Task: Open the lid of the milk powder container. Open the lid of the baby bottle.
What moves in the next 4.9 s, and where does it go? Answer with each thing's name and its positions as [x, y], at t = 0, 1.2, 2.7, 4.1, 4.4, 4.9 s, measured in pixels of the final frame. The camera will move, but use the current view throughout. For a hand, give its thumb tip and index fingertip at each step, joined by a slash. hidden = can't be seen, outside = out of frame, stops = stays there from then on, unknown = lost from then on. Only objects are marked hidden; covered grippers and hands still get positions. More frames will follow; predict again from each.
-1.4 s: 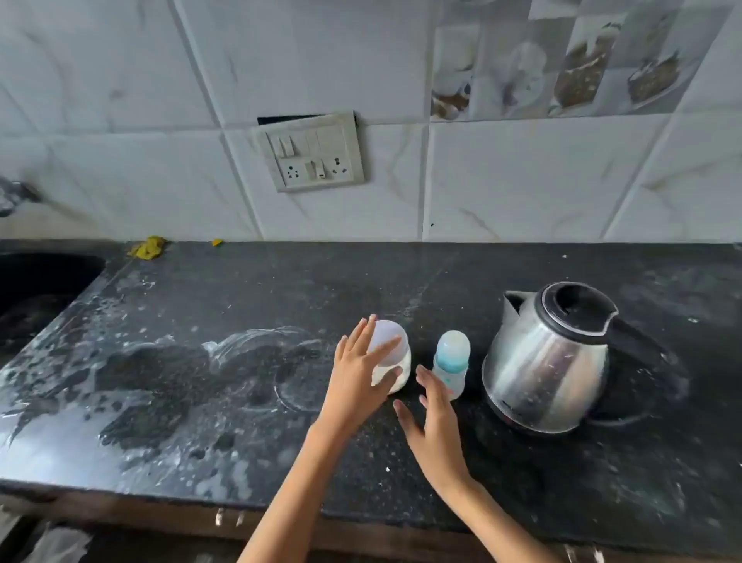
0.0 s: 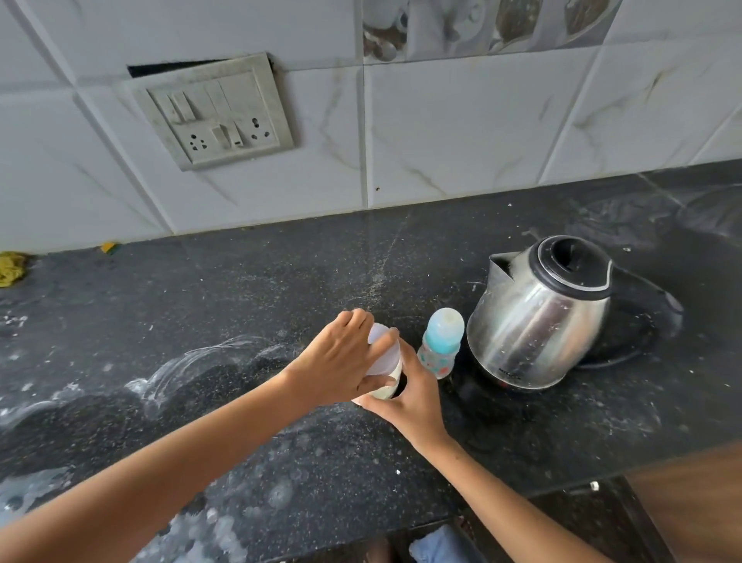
round white jar lid: [380, 348] [367, 352] [391, 455] stops
clear patterned baby bottle: [436, 359] [436, 359] [436, 359] [446, 364] [450, 364] [444, 354]
blue bottle cap with clear dome: [444, 331] [444, 331] [444, 331] [442, 318] [438, 331] [434, 378]
left hand: [393, 374]/[383, 328] [396, 356]/[348, 354] [411, 479]/[411, 425] [465, 332]/[451, 286] [462, 343]/[445, 298] [450, 393]/[447, 353]
right hand: [356, 394]/[381, 338] [338, 386]/[375, 343] [452, 405]/[460, 381] [419, 361]/[452, 330] [418, 365]/[451, 337] [428, 389]/[453, 352]

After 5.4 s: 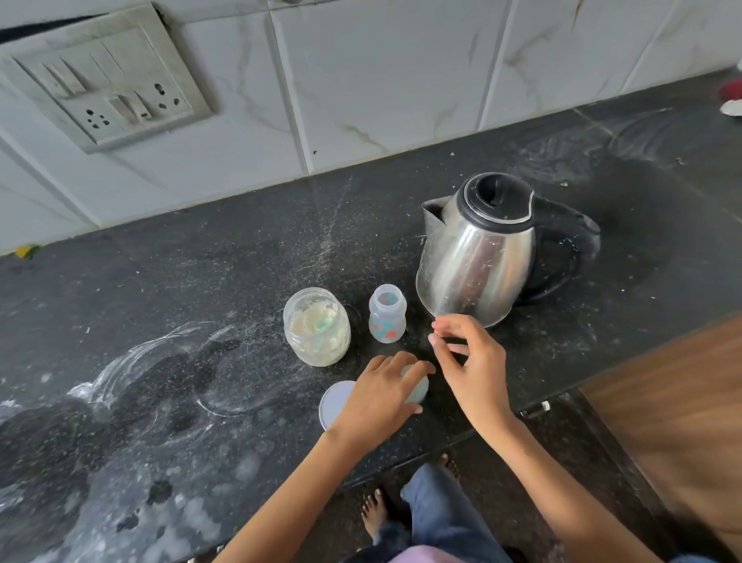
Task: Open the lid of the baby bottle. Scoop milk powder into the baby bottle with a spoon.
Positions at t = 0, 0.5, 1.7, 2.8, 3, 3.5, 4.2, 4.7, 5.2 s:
small light green scoop: [323, 322] [323, 322] [335, 325] [347, 312] [341, 307] [367, 289] [413, 295] [419, 299] [412, 298]
left hand: [421, 413]/[431, 368] [325, 331]/[282, 289] [348, 359]/[310, 291] [345, 352]/[307, 288] [344, 347]/[304, 291] [353, 325]/[308, 295] [400, 325]/[368, 286] [401, 325]/[386, 284] [405, 325]/[384, 287]
right hand: [434, 338]/[436, 321] [352, 289]/[348, 275] [338, 314]/[335, 321] [360, 310]/[357, 303] [362, 304]/[360, 296] [395, 295]/[395, 290] [437, 302]/[439, 297] [437, 303]/[436, 295] [436, 311]/[431, 308]

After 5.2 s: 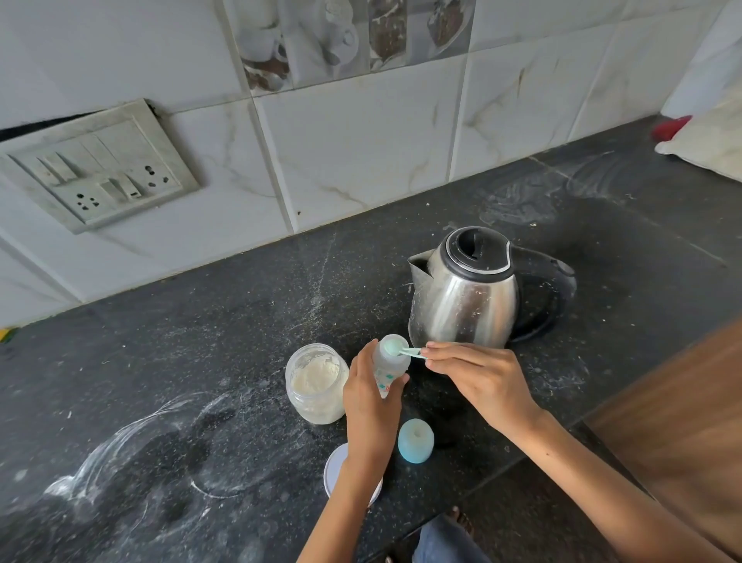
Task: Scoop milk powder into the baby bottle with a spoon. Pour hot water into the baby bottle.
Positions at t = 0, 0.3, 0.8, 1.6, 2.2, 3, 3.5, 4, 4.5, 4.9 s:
clear patterned baby bottle: [391, 366] [391, 365] [387, 374] [393, 375] [397, 376] [402, 360] [406, 349] [408, 348] [410, 352] [402, 357]
small light green scoop: [408, 351] [411, 344] [401, 342] [323, 379] hidden hidden hidden hidden hidden hidden
steel kettle with black handle: [466, 296] [466, 296] [466, 296] [466, 296] [466, 296] [477, 302] [501, 298] [539, 303] [535, 306] [526, 309]
left hand: [404, 378]/[380, 341] [406, 376]/[381, 342] [404, 390]/[369, 352] [360, 426]/[344, 406] [411, 388]/[385, 368] [420, 352]/[381, 342] [428, 351]/[392, 333] [432, 359]/[402, 327] [431, 366]/[405, 327] [423, 370]/[396, 332]
right hand: [434, 363]/[429, 360] [434, 346]/[434, 337] [427, 342]/[430, 337] [322, 364]/[320, 364] [446, 361]/[450, 359] [519, 285]/[525, 254] [535, 269]/[520, 227] [550, 279]/[517, 235] [535, 288]/[499, 245] [520, 291]/[483, 251]

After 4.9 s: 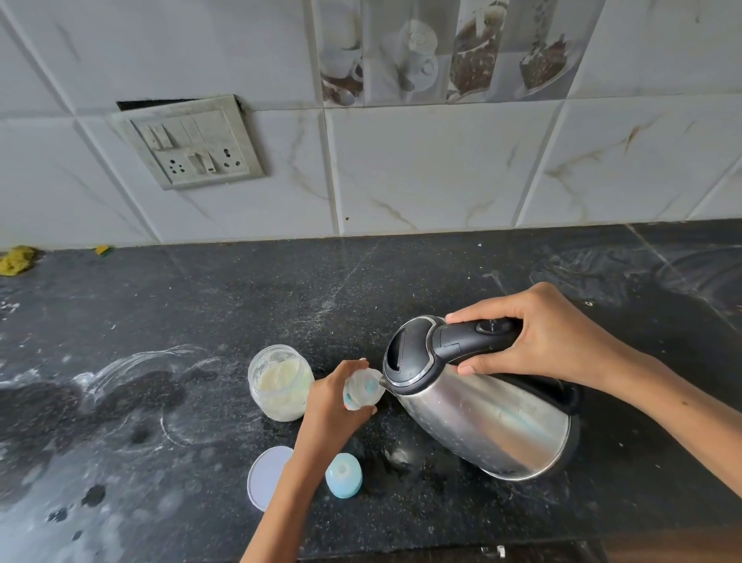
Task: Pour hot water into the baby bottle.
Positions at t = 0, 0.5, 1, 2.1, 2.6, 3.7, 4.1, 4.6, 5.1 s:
steel kettle with black handle: [475, 398] [471, 397] [470, 397] [466, 396] [468, 397] [484, 396] [480, 394] [461, 368] [445, 356]
left hand: [377, 411]/[366, 364] [375, 411]/[366, 365] [370, 410]/[367, 368] [367, 412]/[364, 369] [370, 410]/[367, 370] [378, 409]/[370, 367] [387, 409]/[372, 367] [383, 397]/[359, 361] [377, 403]/[354, 365]
right hand: [463, 378]/[444, 321] [450, 372]/[433, 319] [446, 372]/[431, 319] [435, 369]/[420, 321] [437, 371]/[421, 323] [444, 369]/[425, 322] [463, 371]/[442, 317] [494, 351]/[496, 297] [486, 353]/[505, 318]

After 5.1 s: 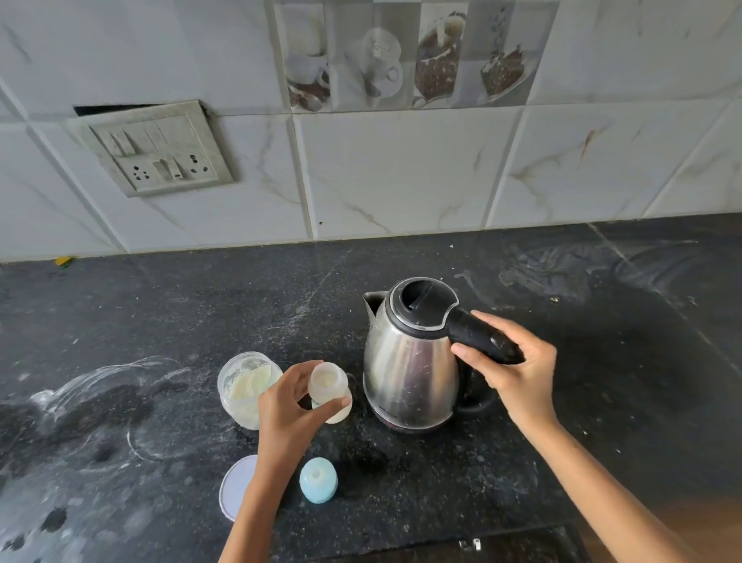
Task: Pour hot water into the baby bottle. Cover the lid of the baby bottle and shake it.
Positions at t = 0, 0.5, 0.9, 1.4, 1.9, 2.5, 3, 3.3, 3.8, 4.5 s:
clear patterned baby bottle: [330, 392] [313, 423] [268, 443] [283, 465] [319, 464] [320, 470] stops
blue bottle cap with clear dome: [318, 479] [318, 479] [318, 479] [342, 467] [369, 450] [335, 436] [327, 455] [329, 448] stops
left hand: [349, 405]/[325, 369] [332, 437]/[307, 397] [291, 456]/[262, 415] [305, 485]/[276, 439] [337, 487]/[313, 438] [341, 484]/[323, 436] [347, 480]/[324, 447] stops
right hand: [452, 350]/[469, 316] [475, 374]/[501, 343] [325, 480]/[333, 438] [330, 484]/[340, 437] [359, 464]/[376, 422] [333, 448]/[330, 401] [317, 472]/[309, 427] [300, 478]/[319, 406] [312, 493]/[318, 409] [301, 475]/[342, 426]

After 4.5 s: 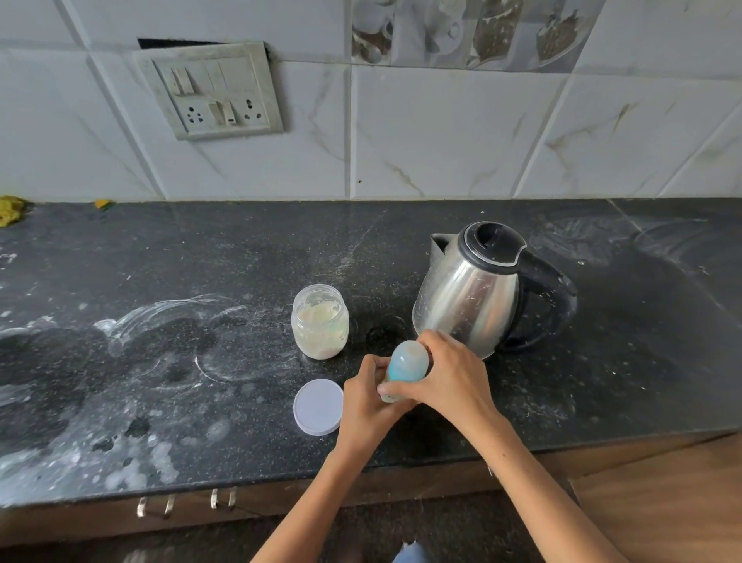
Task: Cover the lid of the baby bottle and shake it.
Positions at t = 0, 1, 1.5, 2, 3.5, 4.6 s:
clear patterned baby bottle: [392, 389] [399, 388] [420, 357] [423, 352] [438, 365] [451, 384]
blue bottle cap with clear dome: [408, 363] [392, 345] [420, 290] [413, 292] [427, 316] [492, 339]
left hand: [417, 399]/[393, 367] [414, 384]/[388, 360] [410, 322]/[412, 293] [437, 319]/[417, 290] [451, 333]/[432, 287] [413, 434]/[408, 418]
right hand: [381, 386]/[414, 347] [395, 370]/[406, 337] [408, 355]/[402, 325] [401, 356]/[411, 320] [409, 366]/[446, 315] [463, 380]/[492, 324]

